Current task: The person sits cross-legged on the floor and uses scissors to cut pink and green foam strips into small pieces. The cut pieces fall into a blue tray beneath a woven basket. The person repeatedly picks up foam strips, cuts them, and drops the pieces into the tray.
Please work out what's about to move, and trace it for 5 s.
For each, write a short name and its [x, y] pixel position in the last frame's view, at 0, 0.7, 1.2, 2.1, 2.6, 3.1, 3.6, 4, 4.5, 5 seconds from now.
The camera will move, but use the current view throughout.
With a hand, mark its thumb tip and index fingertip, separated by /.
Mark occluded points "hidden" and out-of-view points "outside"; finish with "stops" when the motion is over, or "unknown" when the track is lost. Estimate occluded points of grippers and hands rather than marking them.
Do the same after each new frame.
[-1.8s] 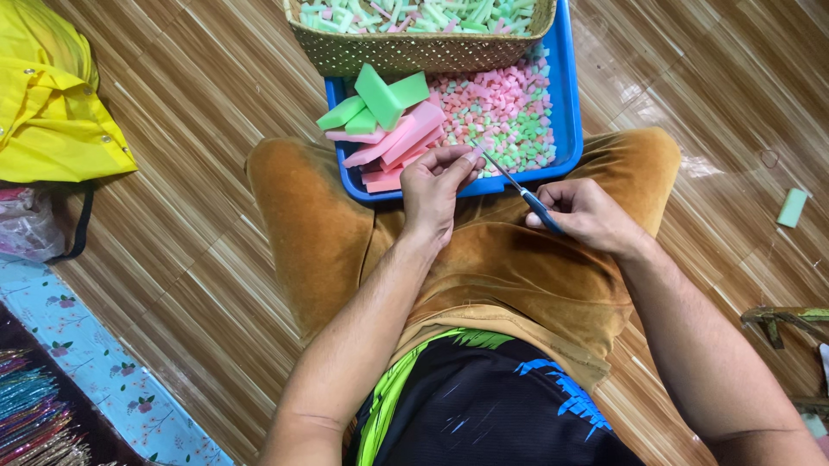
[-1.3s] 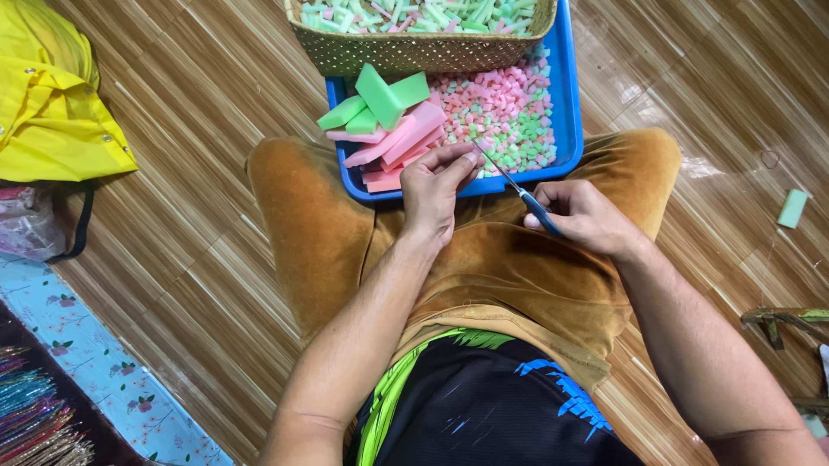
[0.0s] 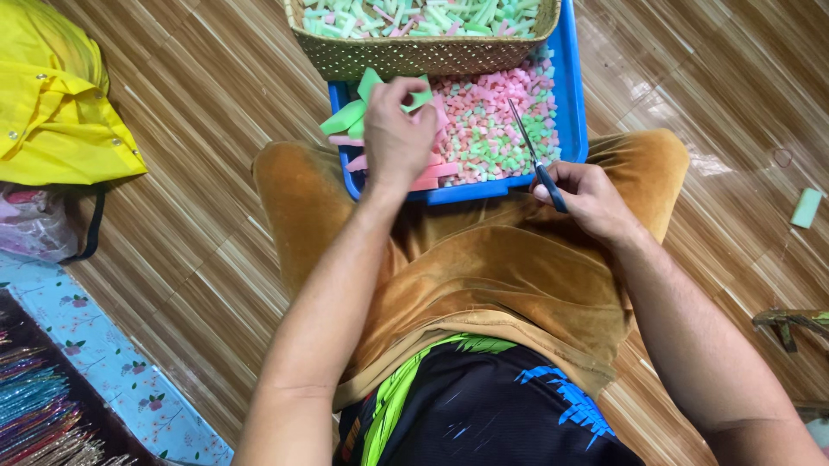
blue-handled scissors: [539, 166] [511, 165] [516, 178] [518, 189] [519, 188] [525, 184] [526, 183] [526, 176] stops
green foam slab: [374, 91] [380, 97] [433, 108] [471, 112] [471, 110] [489, 123] [490, 125] [500, 132] [498, 137] [469, 123]
left hand: [429, 105]/[423, 89] [387, 119]/[371, 92] [433, 134]/[423, 102] [486, 146]/[465, 115] [486, 143]/[465, 112] [502, 156]/[482, 124] [505, 157]/[477, 110] [514, 166]/[486, 115] [514, 169]/[489, 115] [476, 146]/[459, 110]
right hand: [536, 191]/[542, 196] [511, 190]/[518, 195] [517, 209]/[524, 213] [515, 223]/[522, 221] [518, 221]/[530, 224] [522, 217]/[531, 217] [523, 212]/[533, 217] [524, 206]/[531, 211] [520, 192]/[528, 200] [522, 198]/[529, 207]

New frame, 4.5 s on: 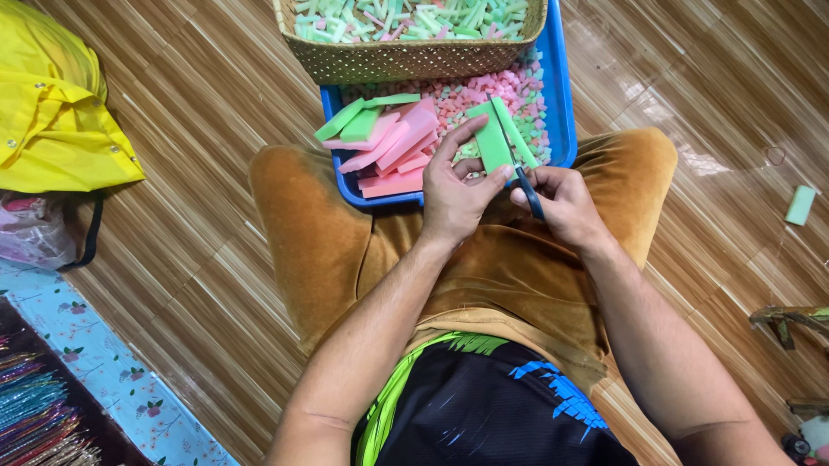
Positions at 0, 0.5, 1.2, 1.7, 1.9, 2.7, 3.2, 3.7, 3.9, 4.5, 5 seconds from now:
blue-handled scissors: [519, 172] [517, 177] [513, 196] [516, 191] [516, 188] [517, 178] [518, 174] [517, 166] [521, 183] stops
green foam slab: [491, 140] [463, 126] [469, 129] [471, 125] [481, 131] [496, 142] [500, 148] [486, 140] [470, 124] [480, 125] [486, 129]
left hand: [507, 171]/[482, 118] [470, 149]/[453, 113] [477, 156]/[455, 114] [478, 152]/[456, 110] [486, 158]/[466, 115] [499, 171]/[481, 124] [503, 177]/[486, 124] [490, 163]/[474, 117] [477, 147]/[455, 99] [488, 149]/[463, 100] [494, 153]/[470, 103]
right hand: [514, 194]/[523, 201] [517, 200]/[524, 209] [512, 224]/[519, 223] [513, 219]/[527, 224] [514, 216]/[524, 221] [515, 203]/[524, 209] [517, 199]/[523, 205] [513, 189]/[520, 198] [520, 208]/[529, 217] [516, 221]/[525, 223] [516, 216]/[524, 221]

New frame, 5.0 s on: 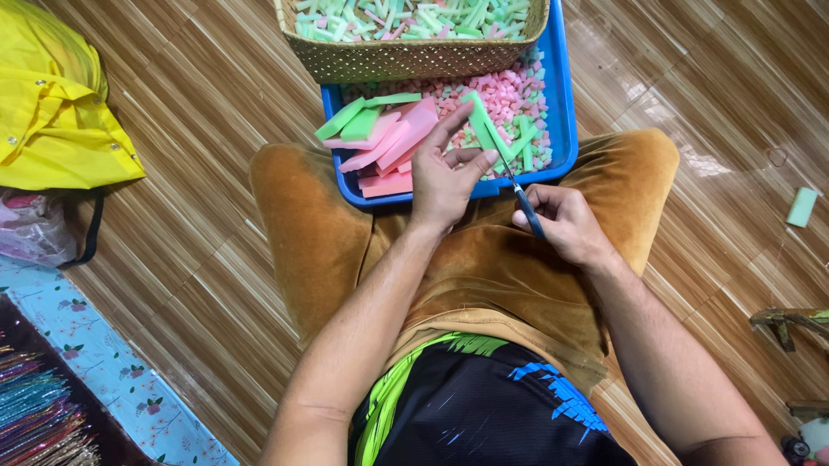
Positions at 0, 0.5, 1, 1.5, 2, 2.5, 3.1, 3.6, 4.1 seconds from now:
blue-handled scissors: [517, 189] [513, 187] [515, 181] [514, 175] [519, 170] [513, 192] [516, 199] [514, 204] [522, 189]
green foam slab: [486, 129] [484, 133] [493, 140] [499, 149] [473, 146] [452, 134] [461, 142] [455, 137] [488, 157]
left hand: [493, 154]/[470, 104] [485, 142]/[470, 108] [496, 150]/[470, 108] [501, 161]/[480, 115] [472, 156]/[459, 119] [457, 144]/[447, 122] [461, 138]/[448, 127] [451, 134]/[438, 131] [477, 170]/[471, 151]
right hand: [516, 217]/[524, 221] [512, 215]/[523, 219] [511, 205]/[522, 211] [511, 199]/[521, 208] [517, 191]/[521, 203] [513, 217]/[524, 229] [516, 221]/[521, 230] [513, 227]/[517, 235] [519, 214]/[528, 222]

